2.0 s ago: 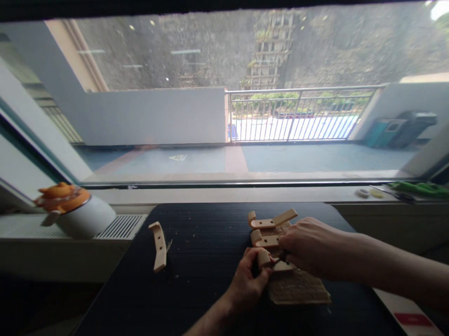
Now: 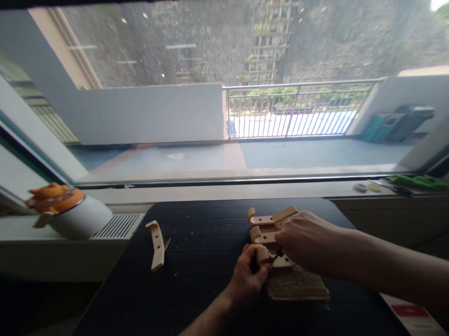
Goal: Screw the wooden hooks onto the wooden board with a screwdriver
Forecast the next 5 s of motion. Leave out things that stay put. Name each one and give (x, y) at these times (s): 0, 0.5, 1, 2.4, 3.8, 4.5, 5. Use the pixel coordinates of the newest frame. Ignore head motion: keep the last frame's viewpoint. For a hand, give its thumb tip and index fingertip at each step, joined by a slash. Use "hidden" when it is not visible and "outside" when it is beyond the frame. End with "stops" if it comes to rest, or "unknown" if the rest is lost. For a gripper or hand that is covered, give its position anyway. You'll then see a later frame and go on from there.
right hand: (291, 246)/(295, 257) (285, 254)/(285, 263) (279, 257)/(279, 260) (283, 259)/(282, 262) unknown

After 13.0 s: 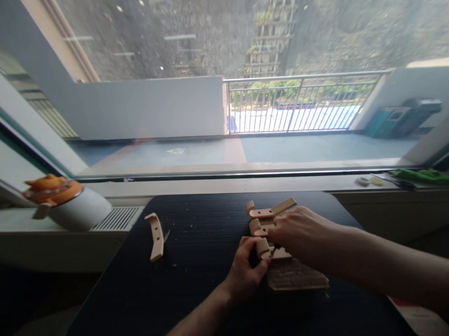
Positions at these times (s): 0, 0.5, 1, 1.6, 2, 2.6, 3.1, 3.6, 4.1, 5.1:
small black-handled screwdriver: hidden (278, 241) (278, 245) (271, 210) (271, 208) (276, 207) (277, 210) (278, 212) (275, 212) (276, 217)
left hand: (267, 260)/(267, 245) (267, 259)/(267, 245) (267, 260)/(266, 245) (263, 233)/(262, 214) (265, 230)/(268, 227) (267, 229)/(271, 230) (272, 227)/(270, 231) (276, 229)/(271, 232) (277, 228)/(275, 227) (282, 227)/(272, 229)

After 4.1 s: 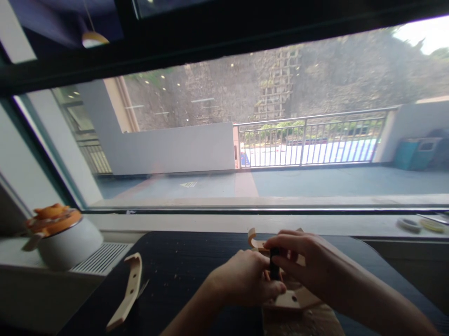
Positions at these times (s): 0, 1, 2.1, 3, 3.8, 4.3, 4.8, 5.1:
small black-handled screwdriver: (274, 263) (275, 271) (276, 262) (277, 266) (279, 266) (282, 272) (277, 268) (278, 269)
left hand: (283, 292)/(280, 289) (288, 289)/(277, 293) (285, 287)/(277, 294) (284, 284)/(278, 291) (286, 286)/(279, 290) (293, 291)/(284, 292) (287, 287)/(280, 290) (288, 288)/(279, 290)
right hand: (273, 257)/(263, 262) (270, 254)/(269, 261) (272, 252)/(271, 254) (275, 261)/(262, 254) (279, 261)/(277, 270) (283, 264)/(276, 273) (277, 261)/(263, 256) (276, 261)/(274, 270)

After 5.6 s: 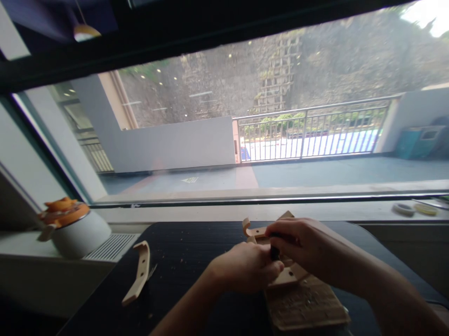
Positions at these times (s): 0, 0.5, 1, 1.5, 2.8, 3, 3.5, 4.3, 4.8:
left hand: (283, 267)/(279, 267) (282, 269)/(277, 276) (283, 267)/(276, 268) (282, 265)/(269, 257) (284, 263)/(277, 262) (289, 263)/(274, 258) (282, 259)/(274, 261) (283, 267)/(280, 270) (284, 269)/(277, 272)
right hand: (272, 240)/(266, 248) (272, 244)/(271, 244) (278, 239)/(268, 241) (277, 240)/(275, 243) (273, 244)/(265, 247) (278, 242)/(267, 248) (277, 244)/(270, 246) stops

